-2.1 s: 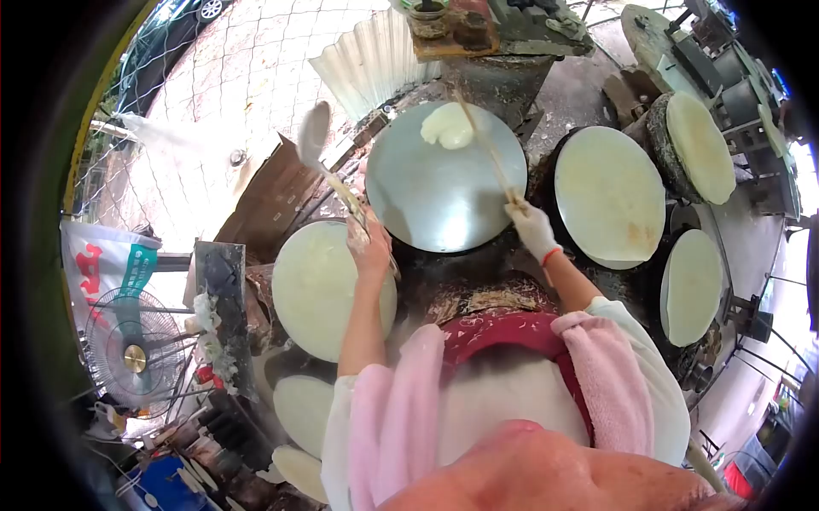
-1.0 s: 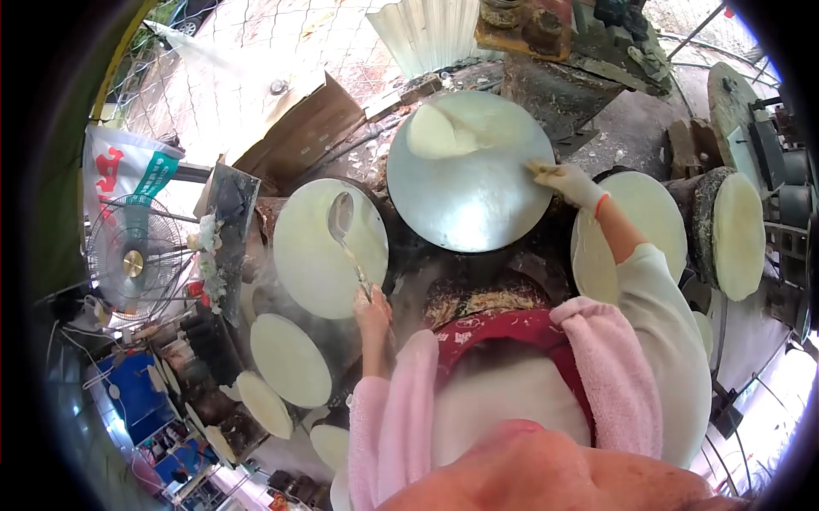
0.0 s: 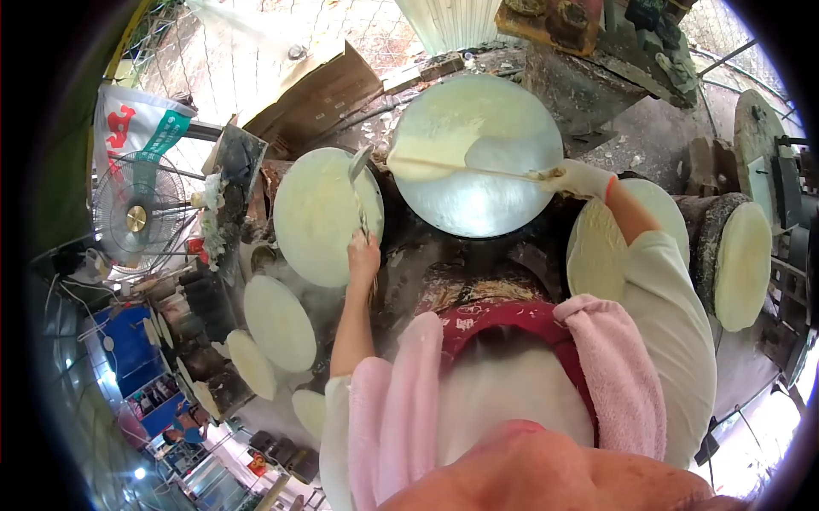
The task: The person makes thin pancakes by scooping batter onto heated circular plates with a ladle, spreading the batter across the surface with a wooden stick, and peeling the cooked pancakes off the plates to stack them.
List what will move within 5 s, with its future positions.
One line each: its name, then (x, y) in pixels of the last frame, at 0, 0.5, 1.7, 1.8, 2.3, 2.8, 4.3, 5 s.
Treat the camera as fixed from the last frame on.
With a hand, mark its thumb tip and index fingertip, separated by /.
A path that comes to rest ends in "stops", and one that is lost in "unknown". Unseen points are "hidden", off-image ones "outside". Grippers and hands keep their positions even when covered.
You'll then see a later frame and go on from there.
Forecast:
metal ladle: (358, 204) (397, 228) (340, 262) (347, 265) (373, 269) (367, 277) (429, 196) (412, 209)
flat wooden stick: (473, 170) (485, 196) (506, 193) (502, 206) (495, 205) (496, 111) (497, 245) (503, 279)
left hand: (372, 231)/(365, 234) (391, 263)/(383, 261) (354, 291)/(358, 293) (363, 297)/(367, 298) (388, 302)/(390, 303) (386, 314)/(387, 316) (437, 210)/(436, 211) (386, 209)/(411, 215)
right hand: (545, 184)/(535, 179) (552, 221)/(542, 205) (507, 245)/(515, 249) (502, 242)/(509, 244) (527, 257)/(540, 241) (531, 163)/(539, 137) (481, 272)/(484, 262) (508, 327)/(523, 309)

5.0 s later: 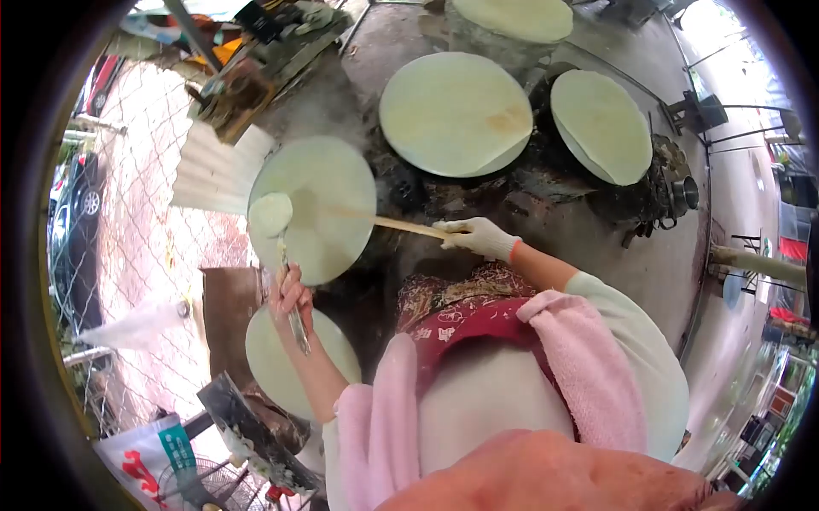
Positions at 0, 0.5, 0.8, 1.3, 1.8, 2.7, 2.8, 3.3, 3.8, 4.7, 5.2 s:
metal ladle: (283, 259) (372, 177) (373, 153) (349, 136) (464, 88) (556, 90) (541, 99) (498, 164) (529, 318) (590, 441) (595, 426)
flat wooden stick: (399, 225) (542, 86) (475, 40) (490, 0) (667, 111) (629, 60) (651, 45) outside (477, 24) (563, 409) (585, 410)
thin pancake with a browned spot: (456, 112) (459, 111) (453, 111) (466, 86) (605, 120) (603, 125) (619, 106) outside (510, 3) (514, 11) (514, 11)
left hand: (271, 278)/(287, 262) (355, 215)/(377, 201) (359, 189)/(381, 175) (336, 165)/(351, 159) (455, 103)/(463, 104) (553, 107)/(565, 109) (535, 118)/(550, 119) (503, 191)/(518, 184) (568, 341)/(545, 330) (600, 437)/(601, 436) (599, 423)/(600, 417)
right hand: (446, 237)/(442, 220) (531, 104)/(532, 98) (517, 85)/(514, 72) (518, 53)/(511, 38) (658, 127)/(655, 123) (649, 112)/(652, 98) (659, 79)/(656, 65) outside (519, 28)/(514, 17) (596, 377)/(580, 374) (610, 386)/(593, 385)

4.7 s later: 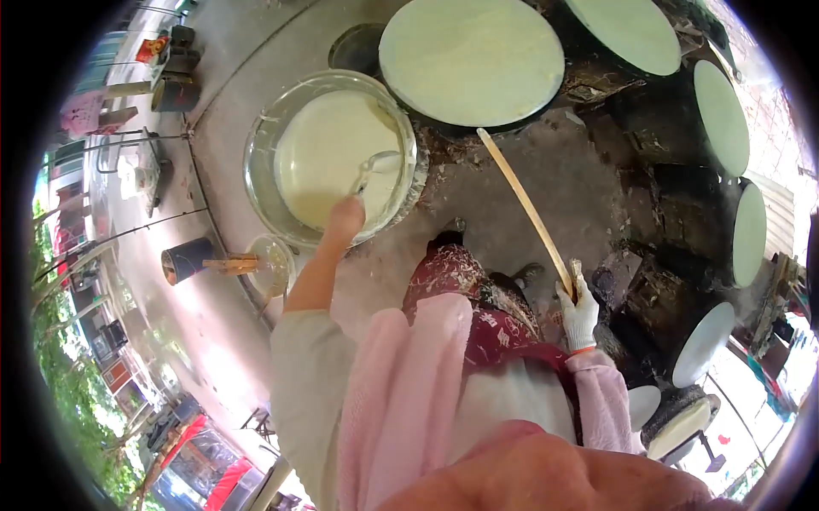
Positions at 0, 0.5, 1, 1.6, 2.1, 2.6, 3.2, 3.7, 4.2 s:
metal ladle: (362, 183) (368, 203) (358, 283) (399, 176) (674, 367) (712, 400) (738, 351) (756, 337) (754, 325)
flat wooden stick: (527, 207) (461, 221) (433, 292) (609, 275) (623, 409) (681, 418) (699, 379) (693, 388) (704, 371)
left hand: (357, 201)/(353, 202) (370, 212)/(374, 219) (350, 282)/(364, 284) (396, 231)/(410, 241) (676, 356)/(665, 368) (712, 400)/(706, 398) (728, 349)/(732, 342) (748, 336)/(746, 333) (748, 324)/(747, 321)
right hand: (559, 286)/(574, 271) (495, 284)/(507, 263) (481, 350)/(482, 330) (572, 335)/(586, 322) (582, 416)/(586, 415) (654, 416)/(653, 417) (685, 376)/(680, 377) (682, 384)/(677, 385) (690, 378)/(685, 374)

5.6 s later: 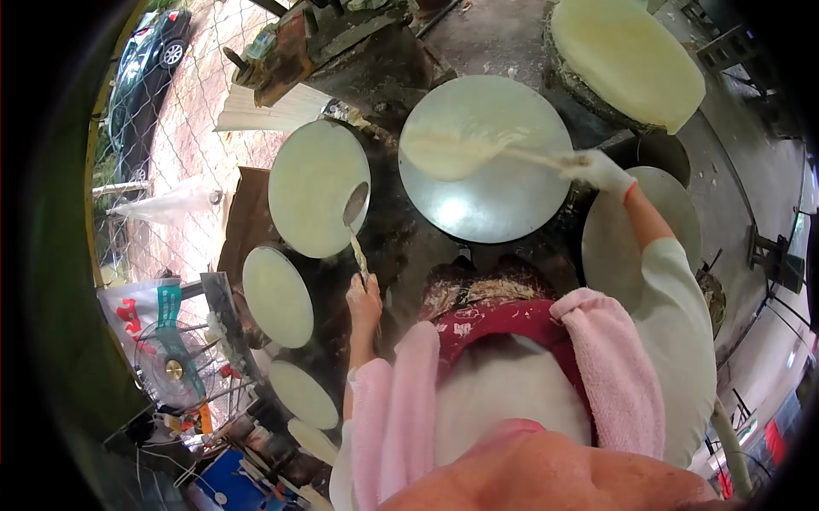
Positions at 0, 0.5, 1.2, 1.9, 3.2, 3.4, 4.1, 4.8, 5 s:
metal ladle: (358, 250) (386, 173) (395, 237) (332, 255) (384, 282) (395, 278) (495, 157) (451, 179) (528, 183)
flat wooden stick: (509, 151) (503, 134) (492, 205) (432, 208) (534, 122) (566, 191) (539, 253) (505, 248) (535, 266)
left hand: (371, 274)/(366, 275) (389, 207)/(381, 204) (385, 280)/(388, 268) (346, 293)/(346, 289) (400, 316)/(400, 315) (409, 311)/(410, 313) (494, 170)/(492, 178) (439, 185)/(444, 198) (517, 202)/(519, 216)
right hand: (561, 173)/(552, 161) (557, 168)/(551, 153) (477, 259)/(473, 263) (456, 264)/(465, 263) (550, 177)/(560, 163) (552, 251)/(568, 231) (532, 283)/(537, 268) (495, 273)/(506, 256) (527, 301)/(535, 284)

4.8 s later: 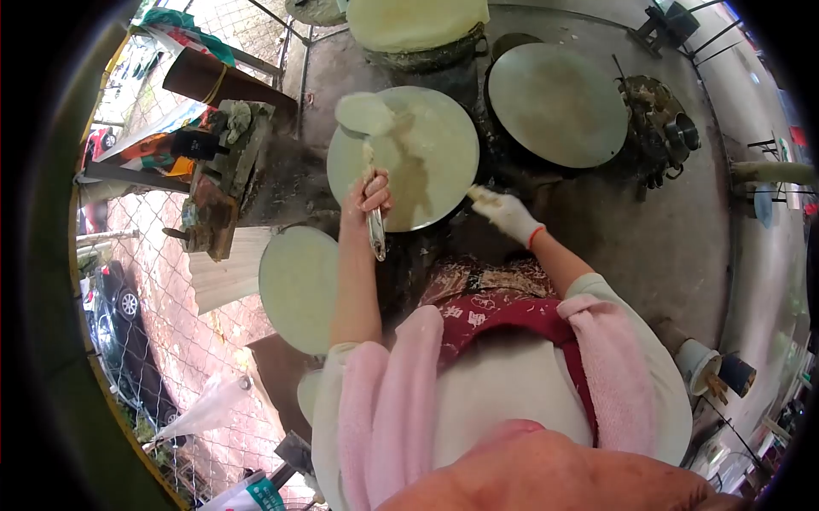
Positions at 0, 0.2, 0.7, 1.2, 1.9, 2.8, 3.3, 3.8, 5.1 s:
metal ladle: (369, 156) (400, 95) (582, 79) (511, 54) (517, 93) (561, 113) (551, 180) (520, 162) (523, 243)
flat wooden stick: (463, 188) (491, 171) (609, 96) (612, 87) (590, 77) (566, 80) (571, 97) (582, 111) (585, 135)
left hand: (365, 168)/(376, 172) (406, 111)/(419, 121) (589, 82)/(584, 90) (546, 97)/(537, 89) (554, 118)/(557, 119) (573, 130)/(582, 137) (569, 192)/(577, 197) (546, 181)/(538, 188) (553, 271)/(549, 272)
right hand: (474, 209)/(472, 194) (512, 198)/(507, 187) (629, 150)/(631, 139) (626, 132)/(626, 126) (622, 111)/(616, 101) (613, 91)/(600, 89) (621, 98)/(607, 97) (624, 95)/(608, 91) (595, 162)/(595, 168)

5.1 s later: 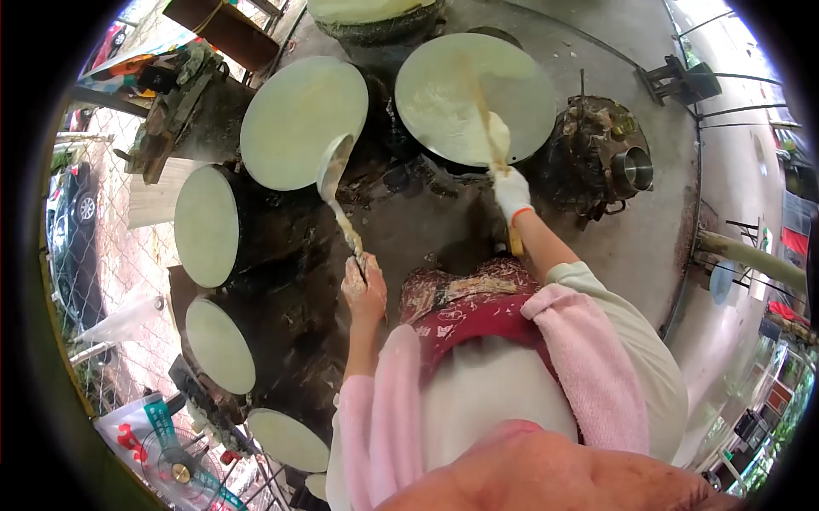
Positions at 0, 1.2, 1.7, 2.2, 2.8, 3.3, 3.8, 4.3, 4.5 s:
metal ladle: (346, 224) (440, 217) (453, 192) (468, 196) (476, 91) (485, 124) (450, 177) (344, 460) (358, 497)
flat wooden stick: (489, 134) (539, 115) (520, 73) (560, 128) (561, 135) (515, 163) (502, 157) (336, 329) (310, 407)
left hand: (370, 260)/(369, 259) (474, 245)/(477, 248) (487, 227)/(488, 231) (495, 221)/(496, 227) (484, 102)/(484, 110) (491, 123)/(494, 127) (439, 213)/(459, 202) (362, 464)/(372, 458) (372, 498)/(376, 491)
right hand: (490, 164)/(492, 171) (573, 144)/(575, 150) (569, 121)/(566, 103) (579, 158)/(569, 152) (570, 177)/(568, 166) (532, 182)/(525, 181) (545, 183)/(540, 168) (423, 335)/(411, 313) (363, 395)/(347, 381)

